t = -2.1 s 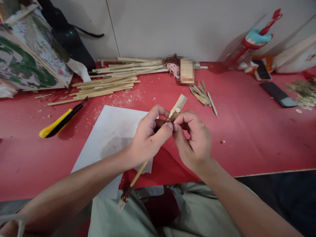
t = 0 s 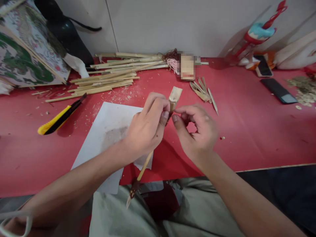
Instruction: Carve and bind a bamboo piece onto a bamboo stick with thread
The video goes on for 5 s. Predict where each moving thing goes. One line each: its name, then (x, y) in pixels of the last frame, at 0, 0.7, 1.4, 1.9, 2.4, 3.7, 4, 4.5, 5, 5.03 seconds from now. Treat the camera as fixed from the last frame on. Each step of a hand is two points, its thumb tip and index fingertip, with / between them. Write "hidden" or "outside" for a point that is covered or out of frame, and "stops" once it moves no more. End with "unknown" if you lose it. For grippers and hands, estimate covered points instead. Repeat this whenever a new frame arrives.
bamboo stick with blades bound by brown thread: (149, 158) (149, 156) (149, 157) (160, 158) (163, 155) (162, 151) (166, 150) (165, 152) (167, 154) (167, 154)
right hand: (176, 115)/(173, 113) (176, 115)/(170, 115) (176, 116)/(172, 117) (173, 114)/(173, 118) (173, 115)/(172, 119) (171, 117)/(167, 118) (172, 117)/(170, 119) (169, 118)/(172, 120) stops

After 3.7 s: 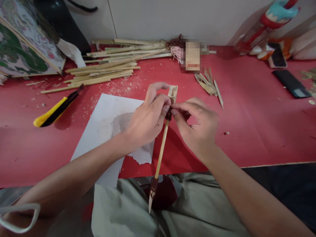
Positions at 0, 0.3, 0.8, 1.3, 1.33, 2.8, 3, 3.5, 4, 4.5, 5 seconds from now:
bamboo stick with blades bound by brown thread: (162, 146) (168, 145) (166, 146) (168, 149) (169, 149) (163, 144) (162, 144) (177, 153) (178, 155) (170, 156) (167, 153)
left hand: (168, 105)/(170, 107) (169, 107)/(171, 109) (170, 109)/(169, 109) (170, 108)/(169, 109) (170, 108)/(169, 109) (171, 106)/(171, 107) (171, 107)/(171, 108) (173, 112)/(173, 110) (167, 106)/(166, 110) (162, 110)/(164, 114) (164, 113)/(165, 117)
right hand: (173, 109)/(169, 111) (175, 110)/(173, 111) (172, 111)/(174, 113) (174, 111)/(176, 113) (174, 110)/(176, 113) (176, 108)/(173, 107) (177, 108)/(174, 111) (175, 105)/(174, 112) (171, 105)/(172, 110) (167, 114)/(171, 111) (168, 116)/(171, 113)

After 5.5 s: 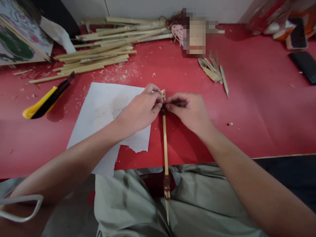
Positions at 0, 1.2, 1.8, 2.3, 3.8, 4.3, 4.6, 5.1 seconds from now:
bamboo stick with blades bound by brown thread: (165, 146) (162, 145) (161, 138) (159, 136) (159, 136) (158, 135) (158, 135) (160, 136)
left hand: (159, 103)/(161, 107) (160, 97)/(163, 97) (167, 98)/(161, 85) (169, 97)/(165, 97) (166, 97)/(172, 93) (164, 95)/(168, 95) (164, 96)/(169, 95) (167, 99)/(172, 98)
right hand: (167, 106)/(165, 104) (168, 101)/(166, 103) (171, 93)/(172, 99) (172, 92)/(173, 99) (180, 91)/(175, 95) (175, 97)/(171, 99) (174, 97)/(170, 99) (175, 99)/(175, 102)

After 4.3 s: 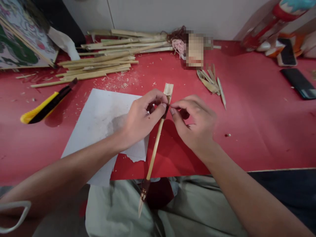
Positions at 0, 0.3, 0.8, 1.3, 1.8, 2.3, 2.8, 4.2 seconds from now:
left hand: (164, 105)/(167, 105) (163, 107)/(168, 105) (166, 110)/(172, 109) (167, 109)/(172, 108) (170, 114)/(174, 109) (167, 115)/(172, 109) (166, 112)/(170, 107) (170, 115)/(176, 112)
right hand: (174, 108)/(170, 110) (173, 108)/(169, 109) (174, 110)/(174, 113) (175, 112)/(176, 113) (177, 112)/(179, 114) (177, 111)/(178, 115) (178, 110)/(176, 112) (177, 113)/(179, 115)

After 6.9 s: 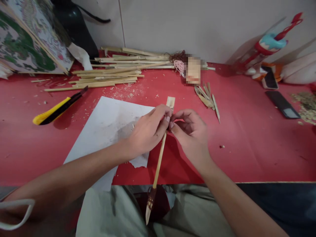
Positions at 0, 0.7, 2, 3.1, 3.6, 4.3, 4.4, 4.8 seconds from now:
bamboo stick with blades bound by brown thread: (160, 155) (157, 159) (166, 160) (162, 157) (170, 157) (158, 160) (160, 161) (153, 162)
left hand: (167, 119)/(169, 119) (169, 118)/(167, 122) (167, 125)/(170, 122) (166, 121)/(170, 120) (167, 125)/(171, 122) (165, 128)/(169, 123) (165, 127)/(168, 122) (165, 124)/(167, 119)
right hand: (169, 122)/(175, 119) (171, 122)/(169, 122) (175, 122)/(174, 124) (174, 122)/(172, 123) (177, 123)/(177, 125) (177, 126)/(178, 127) stops

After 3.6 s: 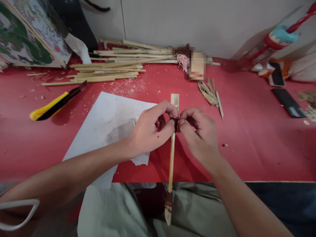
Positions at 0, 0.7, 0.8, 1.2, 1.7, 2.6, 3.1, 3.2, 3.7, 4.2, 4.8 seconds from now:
bamboo stick with blades bound by brown thread: (172, 155) (160, 158) (161, 160) (155, 160) (142, 153) (146, 156) (145, 156) (157, 155) (157, 157) (127, 143) (160, 53)
left hand: (170, 123)/(174, 119) (168, 125)/(172, 120) (168, 124)/(171, 120) (168, 122)/(170, 116) (166, 115)/(166, 110) (170, 117)/(172, 118) (174, 112)/(165, 103) (176, 110)/(165, 102) (172, 104)/(167, 108) (161, 97)/(156, 99) (161, 92)/(161, 93)
right hand: (181, 120)/(181, 123) (180, 123)/(182, 125) (181, 123)/(182, 125) (181, 125)/(182, 127) (183, 116)/(181, 120) (180, 123)/(176, 126) (177, 122)/(175, 123) (178, 119)/(176, 121) (174, 112)/(170, 114) (166, 117)/(157, 98) (165, 114)/(164, 112)

